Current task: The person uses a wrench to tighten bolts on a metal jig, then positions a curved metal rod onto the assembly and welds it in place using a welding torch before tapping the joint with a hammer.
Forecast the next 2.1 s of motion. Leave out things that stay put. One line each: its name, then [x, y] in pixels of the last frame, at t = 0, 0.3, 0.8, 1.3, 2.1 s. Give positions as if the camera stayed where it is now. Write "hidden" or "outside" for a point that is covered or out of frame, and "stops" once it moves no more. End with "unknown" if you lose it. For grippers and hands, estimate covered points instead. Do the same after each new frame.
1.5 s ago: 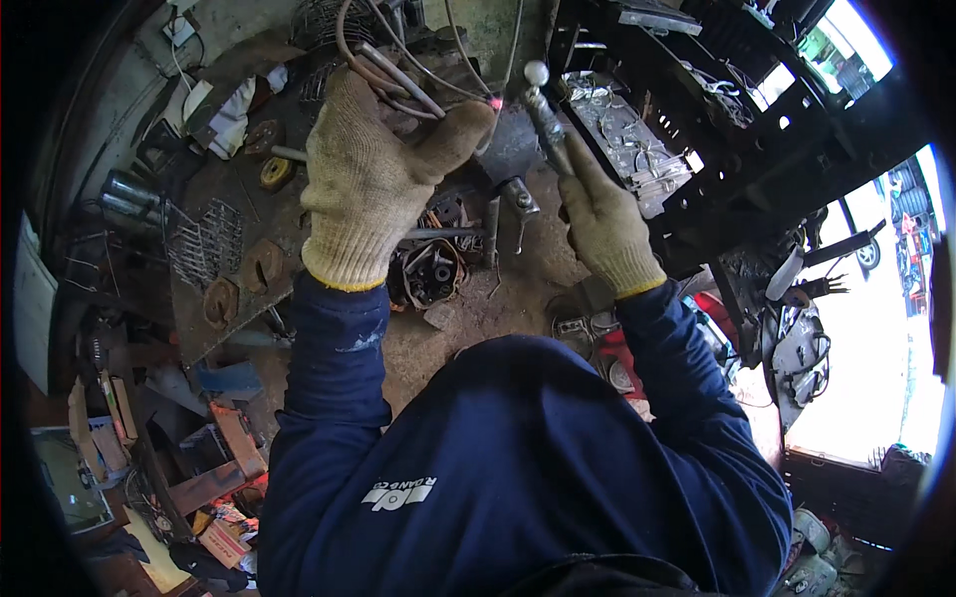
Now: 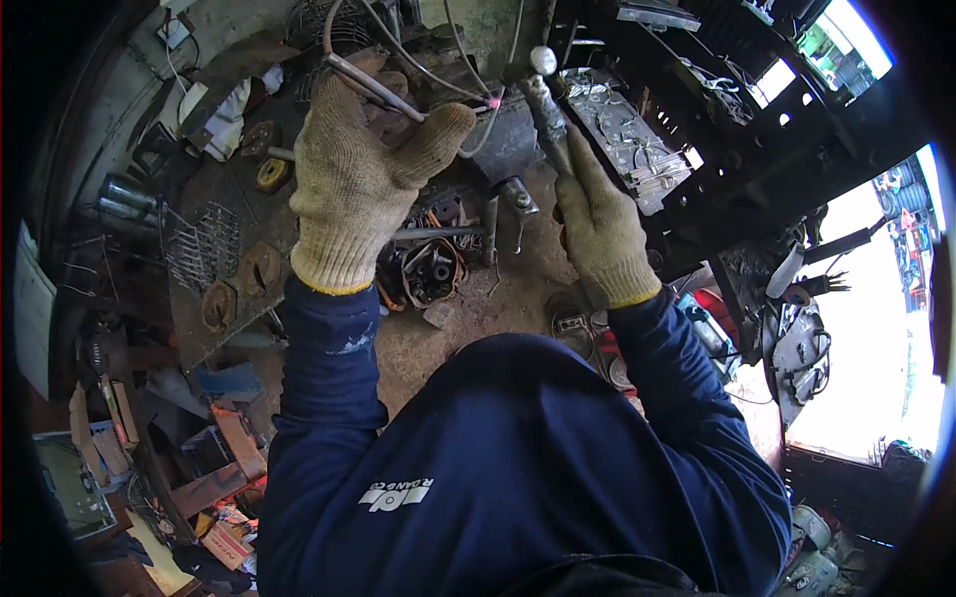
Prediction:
ball-peen hammer: [550, 116] [553, 117] [550, 117] [536, 128] [535, 132]

